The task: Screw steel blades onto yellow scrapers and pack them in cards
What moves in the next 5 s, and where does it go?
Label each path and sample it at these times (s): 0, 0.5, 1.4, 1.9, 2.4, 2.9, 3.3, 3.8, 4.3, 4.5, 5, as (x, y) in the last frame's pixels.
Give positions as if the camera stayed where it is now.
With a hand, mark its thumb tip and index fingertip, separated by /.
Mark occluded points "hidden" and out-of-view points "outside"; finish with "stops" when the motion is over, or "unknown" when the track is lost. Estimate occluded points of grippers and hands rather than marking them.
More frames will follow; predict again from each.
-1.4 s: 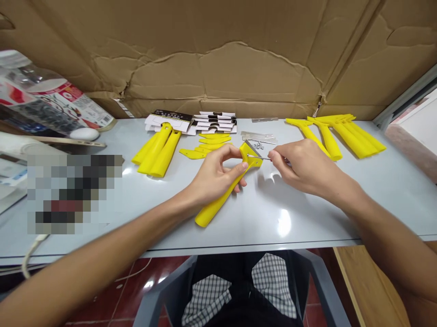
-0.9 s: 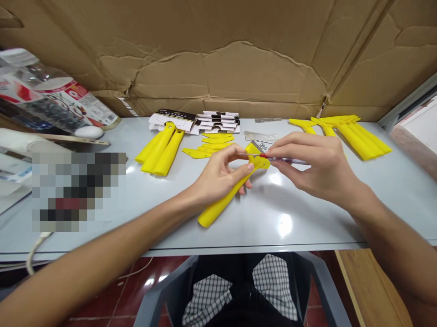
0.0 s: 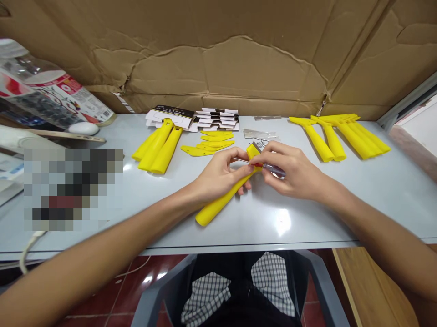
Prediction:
yellow plastic scraper: (229, 193) (228, 178) (229, 179) (229, 180) (230, 181) (231, 182) (230, 184) stops
screwdriver with clear and red handle: (265, 166) (287, 132) (297, 126) (273, 148) (274, 141) (276, 147) (276, 151) (277, 152) (274, 156) (275, 151) (276, 151)
left hand: (264, 167)/(253, 164) (250, 149)/(240, 145) (251, 150)/(240, 146) (251, 151)/(240, 148) (249, 152)/(240, 150) (251, 154)/(241, 151) (253, 157)/(242, 154) (254, 156)/(242, 155) stops
right hand: (265, 170)/(252, 168) (290, 134)/(281, 132) (295, 117)/(275, 127) (267, 140)/(274, 155) (268, 145)/(264, 143) (268, 150)/(271, 153) (272, 152)/(271, 156) (273, 153)/(270, 156) (272, 160)/(265, 159) (271, 153)/(271, 159) (276, 149)/(284, 154)

